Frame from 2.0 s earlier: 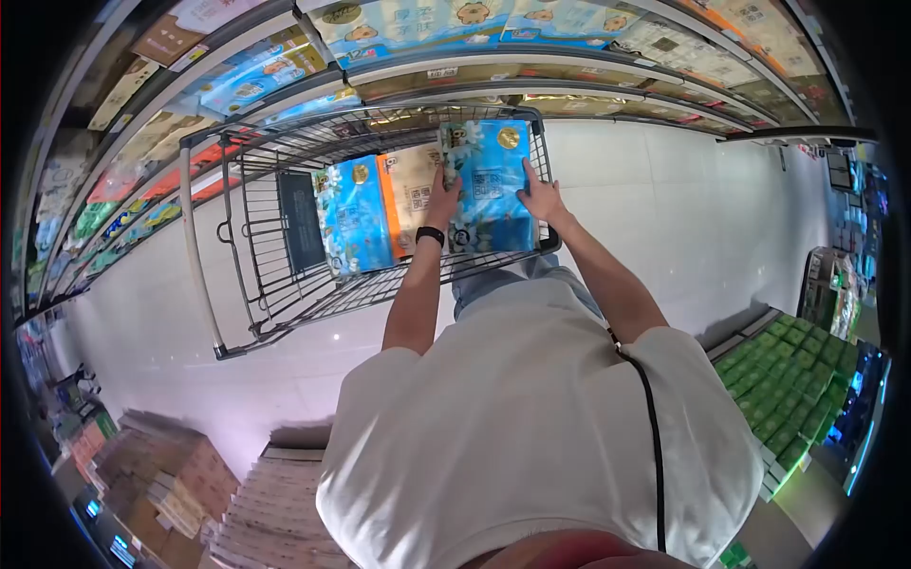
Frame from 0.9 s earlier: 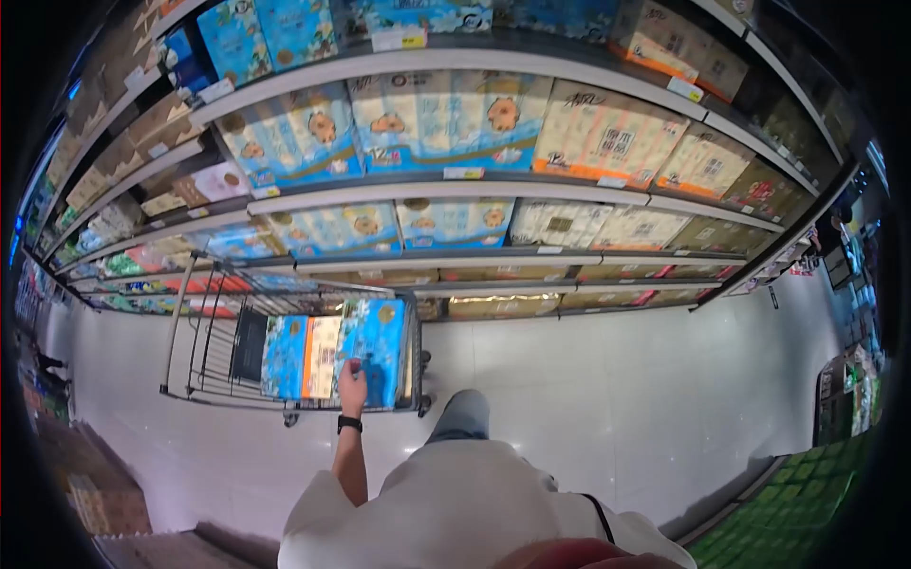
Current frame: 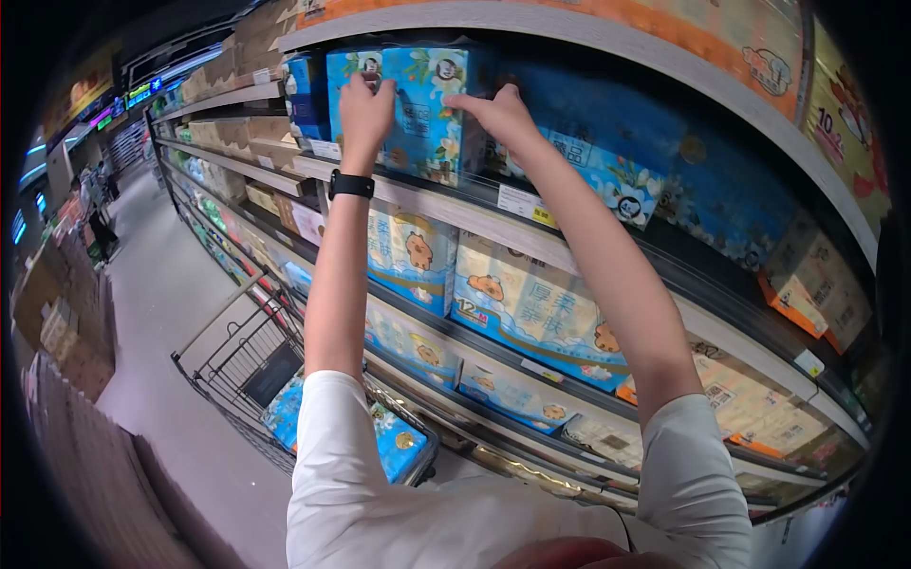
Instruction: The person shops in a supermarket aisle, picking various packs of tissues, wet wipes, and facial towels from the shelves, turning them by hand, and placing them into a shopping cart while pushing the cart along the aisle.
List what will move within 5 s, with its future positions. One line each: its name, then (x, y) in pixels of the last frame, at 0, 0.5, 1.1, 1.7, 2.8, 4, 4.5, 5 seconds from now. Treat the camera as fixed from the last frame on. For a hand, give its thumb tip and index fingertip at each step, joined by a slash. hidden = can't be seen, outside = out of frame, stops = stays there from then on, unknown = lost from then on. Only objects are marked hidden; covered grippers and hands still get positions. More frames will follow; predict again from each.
small blue floral tissue pack: (426, 114) (395, 144) outside outside (227, 466) (327, 422) (329, 428) (325, 416)
left hand: (391, 80)/(374, 77) (283, 140)/(336, 102) outside/(380, 536) outside (209, 457)/(223, 443) (318, 424)/(325, 413) (307, 432)/(314, 419) (275, 432)/(282, 432)
right hand: (443, 101)/(493, 99) (437, 185)/(460, 101) outside/(531, 557) outside (233, 448)/(261, 452) (306, 445)/(322, 431) (295, 468)/(302, 467) (297, 440)/(302, 441)

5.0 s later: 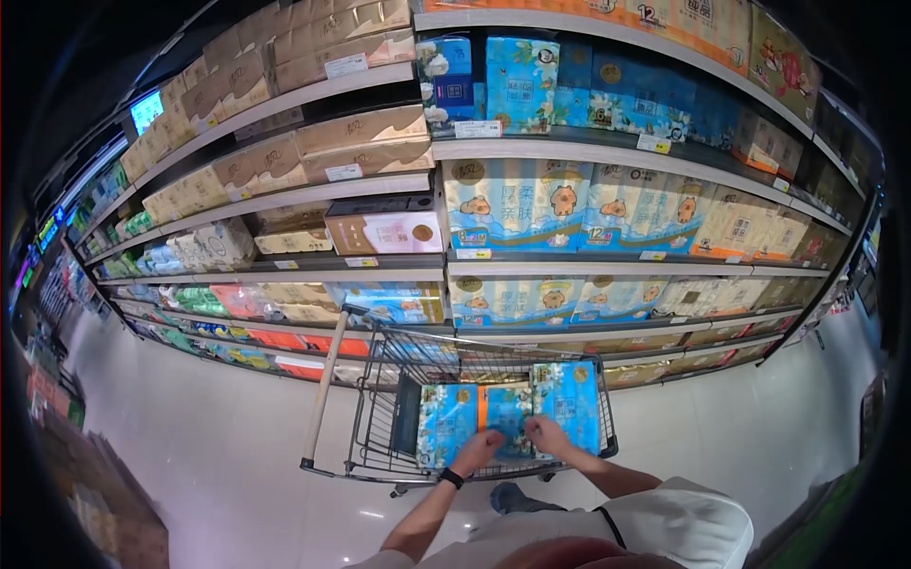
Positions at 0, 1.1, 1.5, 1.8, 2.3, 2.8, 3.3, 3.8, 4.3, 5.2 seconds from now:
small blue floral tissue pack: (521, 84) (561, 112) (465, 366) (311, 458) (222, 535) (332, 547) (539, 456) (531, 459) (445, 406) (395, 455)
left hand: (499, 442)/(502, 438) (510, 179)/(506, 157) (421, 386)/(442, 367) (353, 466)/(358, 435) (323, 556)/(264, 496) outside/(327, 529) (520, 498)/(508, 468) (511, 457)/(492, 434) (436, 413)/(432, 407) (417, 447)/(417, 445)
right hand: (527, 429)/(528, 428) (562, 141)/(583, 106) (531, 367)/(525, 379) (442, 454)/(428, 448) (319, 557)/(312, 487) outside/(380, 552) (553, 488)/(560, 458) (530, 479)/(543, 453) (464, 424)/(475, 404) (428, 486)/(436, 483)

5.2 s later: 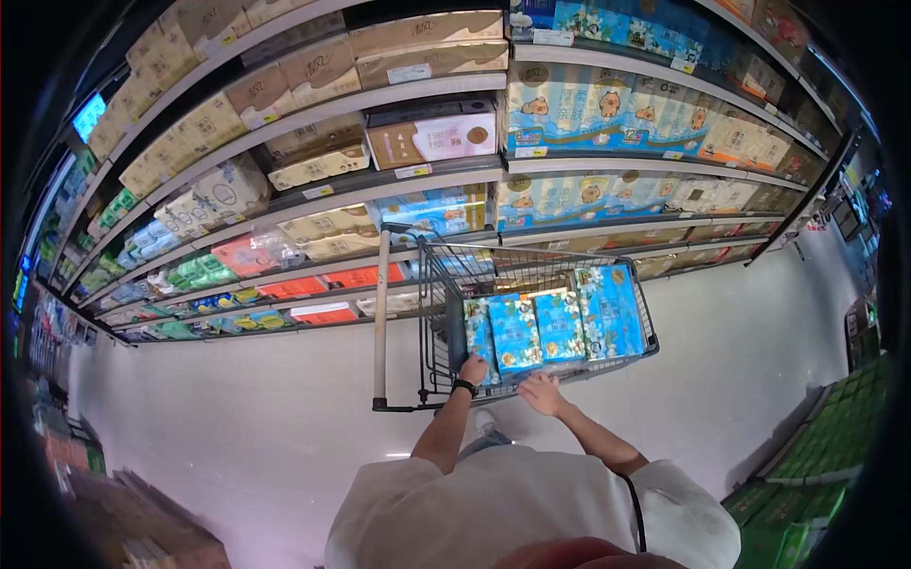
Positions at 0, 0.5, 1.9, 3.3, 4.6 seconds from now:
long gold tissue multipack: (430, 33) (430, 33) (430, 33) (472, 18) (543, 201)
left hand: (484, 360)/(481, 360) (441, 421)/(439, 422) (433, 329)/(438, 321) (417, 41)/(425, 14) (468, 278)/(452, 230)
right hand: (519, 392)/(522, 388) (469, 439)/(470, 416) (547, 327)/(541, 314) (519, 34)/(516, 11) (588, 177)/(605, 128)

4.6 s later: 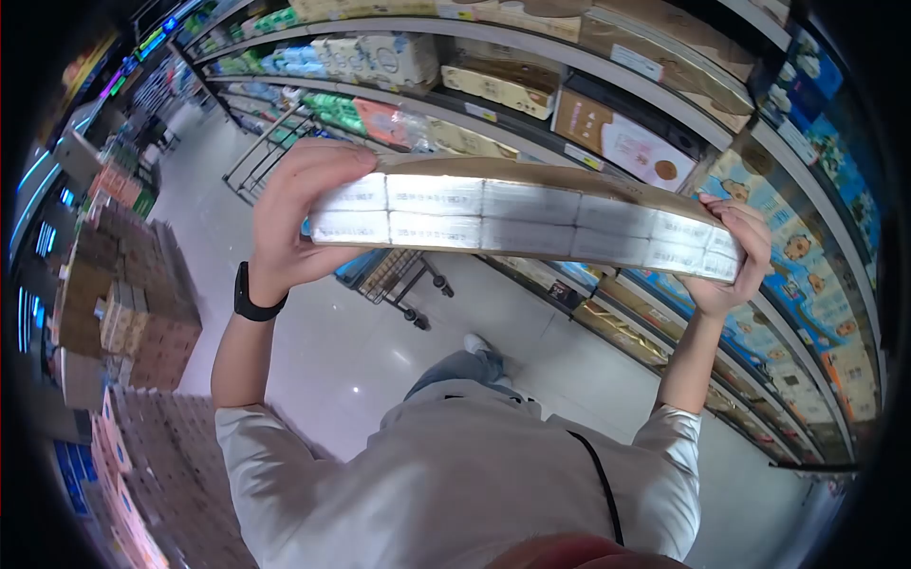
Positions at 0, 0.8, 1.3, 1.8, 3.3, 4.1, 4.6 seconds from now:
metal shopping cart: (342, 253) (342, 253) (342, 253) (342, 253) (342, 253) (337, 213) (323, 208)
long gold tissue multipack: (524, 216) (349, 336) (313, 293) (303, 209) (342, 190) stops
left hand: (384, 235)/(366, 164) (301, 344)/(305, 347) (275, 305)/(280, 309) (276, 197)/(281, 192) (311, 213)/(316, 212) (337, 283)/(342, 284) (418, 38)/(425, 22)
right hand: (656, 256)/(723, 211) (384, 308)/(401, 308) (344, 262)/(359, 266) (331, 211)/(343, 211) (308, 400)/(310, 397) (350, 408)/(354, 408) (545, 138)/(559, 134)

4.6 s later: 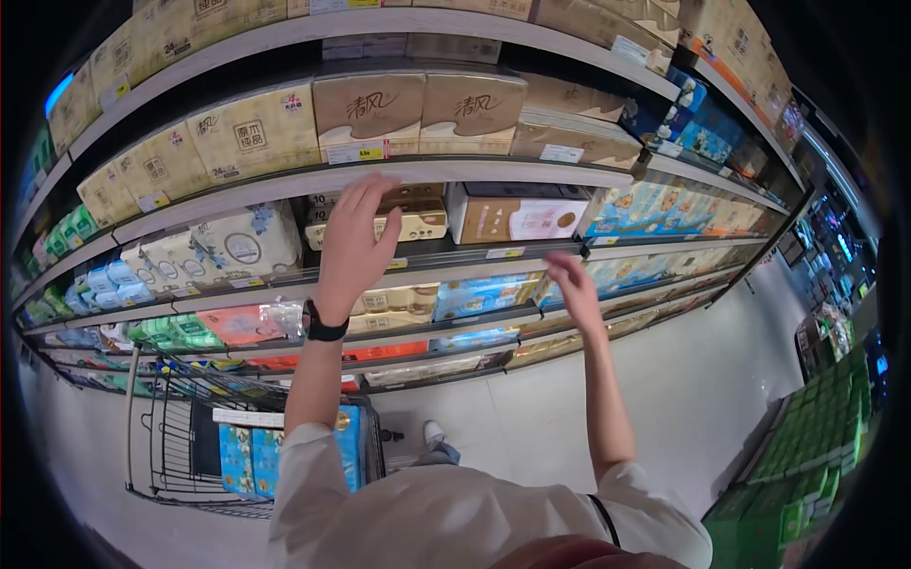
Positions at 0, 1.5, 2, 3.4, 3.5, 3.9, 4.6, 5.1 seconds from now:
square gold tissue multipack: (473, 114) (523, 133) (671, 351) outside outside (199, 528) (203, 440) (202, 443)
left hand: (393, 211)/(395, 182) (484, 149)/(474, 103) (692, 429)/(735, 450) outside outside (201, 544)/(164, 529) (204, 459)/(190, 437) (203, 470)/(193, 448)
right hand: (550, 270)/(548, 257) (556, 193)/(573, 139) (696, 384)/(735, 292) outside outside (228, 537)/(240, 534) (256, 519)/(264, 518) outside

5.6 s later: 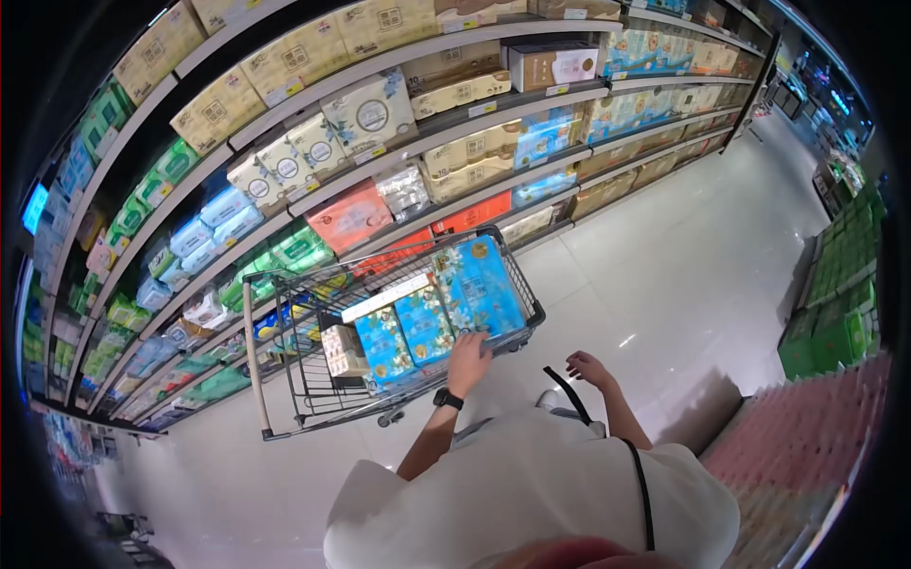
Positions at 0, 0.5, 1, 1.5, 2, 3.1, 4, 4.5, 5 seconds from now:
small blue floral tissue pack: (424, 326) (424, 326) (424, 326) (424, 326) (424, 326) (424, 326) (424, 326) (413, 318) (374, 354)
square gold tissue multipack: (463, 6) (463, 6) (463, 6) outside (554, 14) (572, 382) (442, 318) (505, 309) (396, 318)
left hand: (487, 348)/(485, 337) (518, 271)/(511, 260) (487, 2)/outside outside (566, 22)/outside (578, 404)/(576, 402) (397, 328)/(398, 327) (422, 323)/(425, 313) (352, 346)/(362, 343)
right hand: (569, 361)/(568, 363) (631, 304)/(626, 305) (551, 24)/(549, 8) outside (592, 16)/outside (558, 353)/(549, 353) (446, 289)/(449, 297) (504, 294)/(532, 295) (392, 300)/(397, 295)

